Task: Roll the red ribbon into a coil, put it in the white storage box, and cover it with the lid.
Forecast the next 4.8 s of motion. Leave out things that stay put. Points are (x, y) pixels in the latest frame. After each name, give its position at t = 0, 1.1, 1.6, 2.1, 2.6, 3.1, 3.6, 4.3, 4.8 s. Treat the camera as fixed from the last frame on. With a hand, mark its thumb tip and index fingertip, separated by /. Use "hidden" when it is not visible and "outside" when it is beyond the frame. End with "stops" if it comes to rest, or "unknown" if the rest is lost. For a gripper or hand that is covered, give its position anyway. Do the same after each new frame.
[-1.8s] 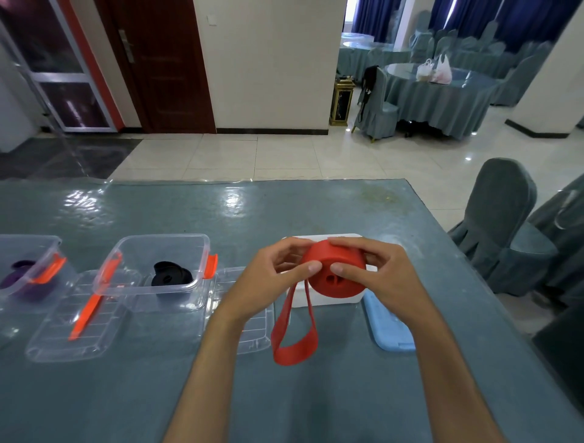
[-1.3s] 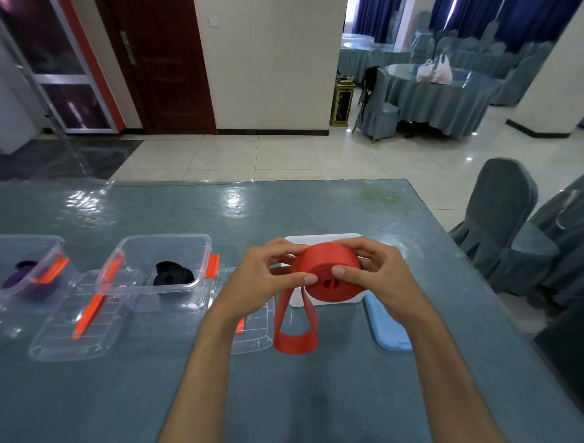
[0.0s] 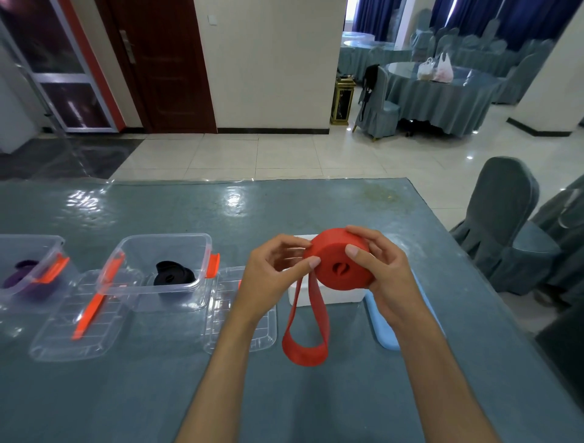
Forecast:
red ribbon: (339, 260) (327, 273) (325, 273) (328, 272) (325, 262) (337, 294) (345, 277) (346, 264) (356, 262)
left hand: (318, 257)/(312, 242) (308, 273)/(307, 250) (311, 272)/(310, 249) (310, 270)/(301, 250) (302, 259)/(297, 243) (319, 278)/(306, 265) (319, 278)/(306, 272) (317, 266)/(307, 261) (328, 267)/(315, 266)
right hand: (348, 246)/(347, 225) (342, 268)/(346, 247) (333, 274)/(344, 246) (335, 275)/(353, 254) (334, 263)/(355, 259) (336, 280)/(334, 252) (351, 269)/(357, 248) (351, 258)/(364, 245) (363, 260)/(381, 256)

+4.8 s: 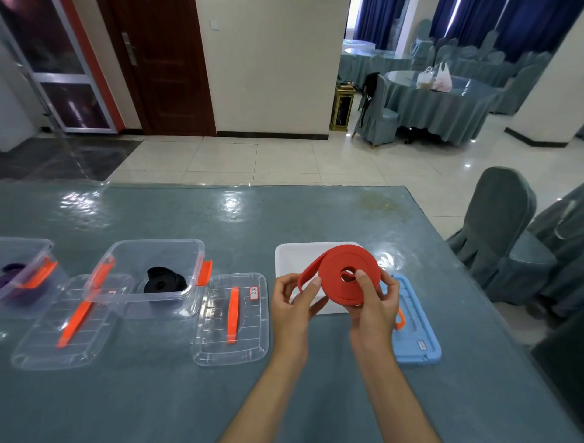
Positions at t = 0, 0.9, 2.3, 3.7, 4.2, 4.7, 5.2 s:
red ribbon: (349, 274) (334, 259) (323, 268) (322, 274) hidden hidden hidden
blue lid with orange handle: (401, 318) (401, 318) (401, 318) (404, 250) (344, 261) (323, 269) (322, 269)
left hand: (319, 279)/(307, 277) (319, 255)/(310, 248) (313, 268)/(314, 259) (291, 303)/(285, 288) (293, 271)/(285, 256) (286, 275)/(278, 263) (283, 276)/(277, 263)
right hand: (356, 272)/(375, 268) (337, 265)/(345, 259) (357, 261)/(355, 253) (417, 256)/(410, 260) (364, 253)/(358, 255) (354, 267)/(351, 257) (362, 269)/(357, 255)

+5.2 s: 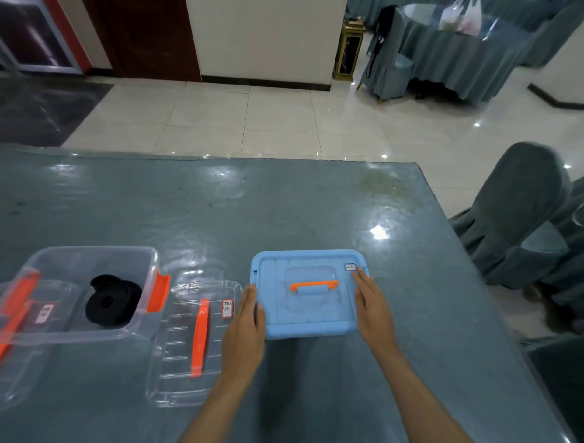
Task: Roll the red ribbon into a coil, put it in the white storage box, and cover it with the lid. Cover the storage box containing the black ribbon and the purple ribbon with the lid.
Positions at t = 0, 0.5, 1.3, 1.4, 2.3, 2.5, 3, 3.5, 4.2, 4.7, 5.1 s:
blue lid with orange handle: (310, 292) (321, 286) stops
clear lid with orange handle: (197, 342) (197, 342) (197, 342) (197, 342) (197, 342) (198, 339) (188, 393) (114, 429) (87, 289) (100, 292) (89, 292)
left hand: (258, 307)/(252, 285) (221, 395)/(218, 360) outside outside (34, 397)/(42, 331) (45, 398)/(39, 330) (43, 392)/(30, 327) outside/(11, 341) outside/(12, 274) (26, 293)/(16, 281) (9, 295)/(4, 276)
right hand: (361, 292)/(356, 272) (331, 376)/(329, 357) (204, 441)/(206, 418) (192, 439)/(196, 418) (186, 345)/(198, 330) (190, 337)/(203, 329) (174, 386)/(189, 381) (91, 441)/(111, 408) (73, 299)/(74, 280) (146, 286)/(172, 266) (138, 285)/(157, 272)

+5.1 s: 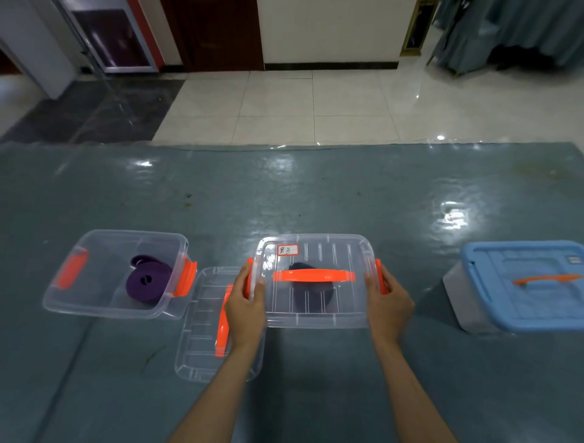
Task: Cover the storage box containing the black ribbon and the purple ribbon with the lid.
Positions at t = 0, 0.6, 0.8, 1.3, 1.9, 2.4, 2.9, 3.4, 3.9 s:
clear lid with orange handle: (223, 322) (223, 322) (223, 322) (223, 322) (223, 333) (190, 400) (159, 324) (131, 273) (133, 272)
left hand: (261, 281)/(249, 263) (253, 289)/(251, 268) (222, 321)/(227, 301) (101, 340)/(99, 299) (84, 354)/(76, 306) (81, 357)/(82, 308) (34, 319)/(51, 305) (64, 273)/(69, 251) (63, 271)/(66, 252)
right hand: (370, 275)/(381, 262) (369, 295)/(368, 265) (315, 321)/(308, 301) (207, 345)/(207, 322) (210, 339)/(221, 328) (174, 417)/(179, 408) (139, 335)/(149, 310) (118, 275)/(117, 258) (173, 270)/(194, 253)

